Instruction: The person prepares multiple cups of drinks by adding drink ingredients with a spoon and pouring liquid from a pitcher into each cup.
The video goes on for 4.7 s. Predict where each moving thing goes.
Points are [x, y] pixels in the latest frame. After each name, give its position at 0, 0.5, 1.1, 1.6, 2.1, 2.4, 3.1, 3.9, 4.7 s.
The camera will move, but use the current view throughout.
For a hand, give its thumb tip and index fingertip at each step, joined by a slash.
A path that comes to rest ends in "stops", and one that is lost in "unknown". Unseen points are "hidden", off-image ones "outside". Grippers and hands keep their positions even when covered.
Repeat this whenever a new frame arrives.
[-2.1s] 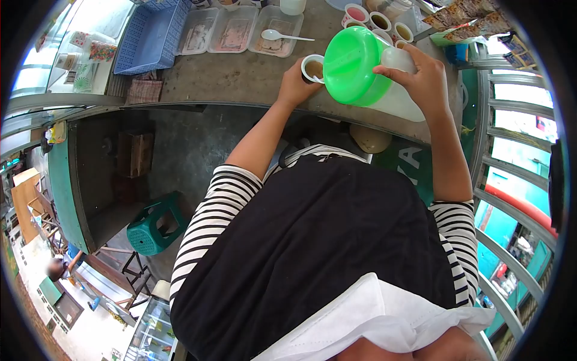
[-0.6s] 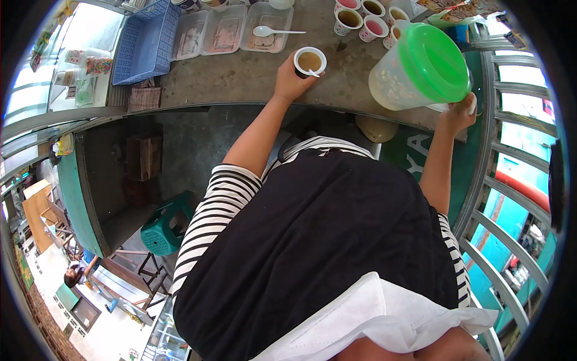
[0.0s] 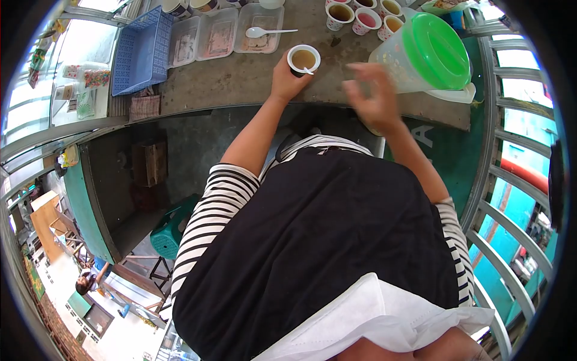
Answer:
dark paper cup with yellow-brown drink: [303, 61] [300, 62] [275, 62] [244, 67] stops
white plastic spoon: [307, 70] [307, 57] [272, 54] [237, 61] [239, 49] [238, 48] [239, 47] [242, 53] [245, 52]
white plastic spoon: [267, 32] [267, 32] [267, 32] [267, 32] [267, 32] [268, 31] [267, 40] [260, 40] [266, 45]
left hand: [315, 70]/[302, 51] [313, 71]/[300, 51] [288, 74]/[275, 50] [252, 80]/[245, 53] [246, 77]/[242, 54] stops
right hand: [358, 85]/[364, 69] [306, 59]/[308, 55] [286, 53]/[280, 51] [250, 57]/[246, 52] [282, 29]/[290, 35] [287, 20]/[285, 24] [282, 27]/[280, 31] [289, 30]/[281, 32] [283, 36]/[279, 40]

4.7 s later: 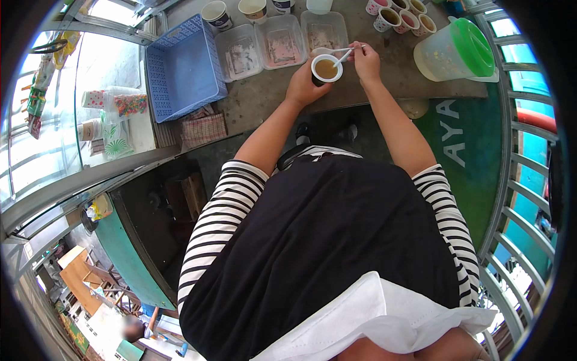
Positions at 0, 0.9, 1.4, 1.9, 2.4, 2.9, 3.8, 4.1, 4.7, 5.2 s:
dark paper cup with yellow-brown drink: [325, 70] [325, 70] [325, 70] [325, 70] [325, 70] [324, 72] [329, 75] [352, 68] [429, 54] [457, 54]
white plastic spoon: [343, 58] [344, 59] [344, 62] [344, 63] [335, 67] [335, 68] [340, 68] [367, 60] [452, 55] [481, 55]
white plastic spoon: [334, 51] [350, 51] [350, 46] [327, 42] stops
left hand: [333, 82]/[323, 60] [333, 83]/[323, 60] [333, 83]/[322, 60] [333, 83]/[324, 60] [334, 84]/[325, 60] [334, 83]/[327, 58] [338, 86]/[330, 64] [358, 82]/[352, 57] [436, 72]/[426, 39] [465, 72]/[452, 40]
right hand: [356, 41]/[350, 45] [379, 39]/[371, 43] [379, 43]/[371, 44] [345, 64]/[346, 58] [336, 65]/[336, 62] [336, 68]/[336, 66] [345, 69]/[342, 64] [375, 58]/[372, 55] [460, 53]/[456, 48] [484, 48]/[480, 41]

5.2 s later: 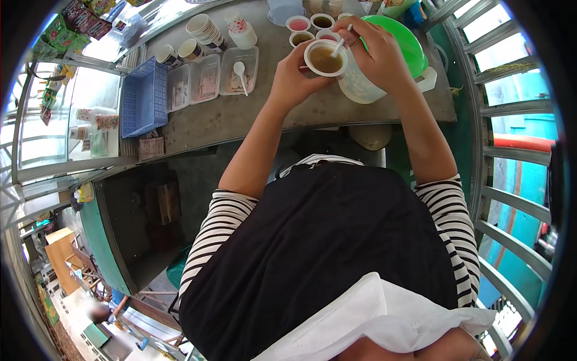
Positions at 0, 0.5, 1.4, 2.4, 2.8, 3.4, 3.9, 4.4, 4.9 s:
clear pitcher with green lid: [379, 65] [379, 65] [434, 70] [444, 66] [444, 66] [429, 74] [394, 88] [390, 84] [391, 83]
dark paper cup with yellow-brown drink: [325, 60] [335, 58] [331, 70] [362, 74] [359, 82] [340, 85] stops
white plastic spoon: [340, 45] [349, 52] [308, 66] [378, 65] [358, 61] [340, 61] [338, 65] stops
left hand: [339, 78]/[322, 44] [341, 75]/[324, 43] [338, 84]/[322, 62] [365, 90]/[352, 64] [362, 97]/[351, 72] [342, 100]/[333, 79] stops
right hand: [341, 33]/[336, 27] [383, 37]/[383, 22] [470, 78]/[471, 82] [393, 63]/[391, 58] [438, 67]/[452, 57] [465, 78]/[464, 82] [405, 78]/[421, 72] [394, 77]/[412, 65] [392, 78]/[407, 63]

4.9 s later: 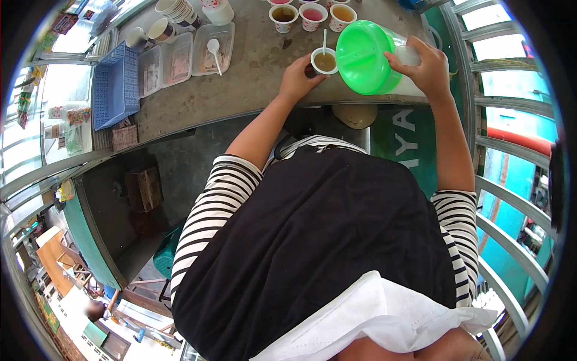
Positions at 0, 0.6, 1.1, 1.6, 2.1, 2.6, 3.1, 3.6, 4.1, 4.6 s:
clear pitcher with green lid: [383, 63] [385, 61] [421, 53] [427, 47] [419, 45] stops
dark paper cup with yellow-brown drink: [324, 63] [324, 63] [333, 52] [344, 39] stops
white plastic spoon: [325, 43] [325, 43] [331, 33] [341, 20] [344, 20] [338, 27] [364, 33] [365, 27] [257, 54] [261, 56]
left hand: [325, 77]/[317, 54] [327, 76]/[318, 54] [336, 65]/[327, 45] [348, 51]/[338, 32] [349, 53]/[340, 34] [348, 54]/[337, 36] [327, 72]/[319, 55] [293, 74]/[291, 70] [207, 75]/[210, 76] [134, 58]/[142, 50]
right hand: [386, 57]/[403, 42] [402, 53]/[418, 45] [466, 63]/[462, 65] [463, 68]/[473, 78] [343, 23]/[349, 18] [333, 23]/[338, 19] [371, 30]/[372, 28] [369, 24]/[371, 22] [277, 50]/[270, 50] [290, 58]/[287, 58]

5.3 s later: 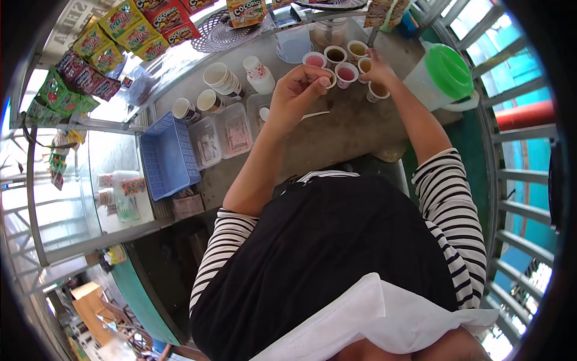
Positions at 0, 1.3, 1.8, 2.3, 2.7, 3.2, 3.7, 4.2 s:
white patterned cup with orange drink: [366, 68] [334, 35] [296, 50] [271, 48] [269, 48] [268, 49] [273, 49] [275, 49]
left hand: [324, 81]/[327, 76] [354, 46]/[327, 28] [321, 59]/[293, 37] [302, 55]/[268, 37] [298, 56]/[266, 39] [294, 56]/[265, 39] [298, 56]/[269, 39] [300, 56]/[272, 42]
right hand: [362, 76]/[367, 51] [349, 44]/[324, 12] [312, 73]/[290, 36] [293, 64]/[290, 51] [291, 66]/[290, 57] [287, 62]/[281, 55] [290, 59]/[283, 53] [291, 56]/[283, 54]

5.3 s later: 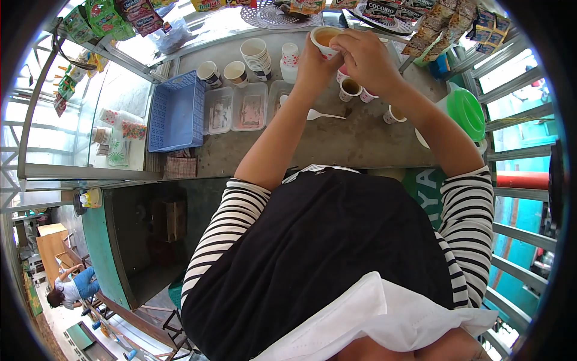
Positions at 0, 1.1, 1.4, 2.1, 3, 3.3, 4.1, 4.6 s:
white patterned cup with orange drink: [327, 41] [327, 46] [324, 46] [345, 52] [402, 85] [393, 91] stops
left hand: [346, 53]/[326, 33] [344, 59]/[326, 37] [343, 59]/[326, 37] [358, 66]/[338, 41] [343, 117]/[331, 99] [338, 115]/[325, 98] [255, 115]/[247, 102] [192, 145]/[188, 132]
right hand: [341, 48]/[335, 43] [334, 57]/[340, 54] [334, 54]/[336, 51] [345, 64]/[339, 25] [397, 90]/[407, 69] [388, 96]/[398, 76] [346, 63]/[352, 54] [253, 58]/[251, 56]

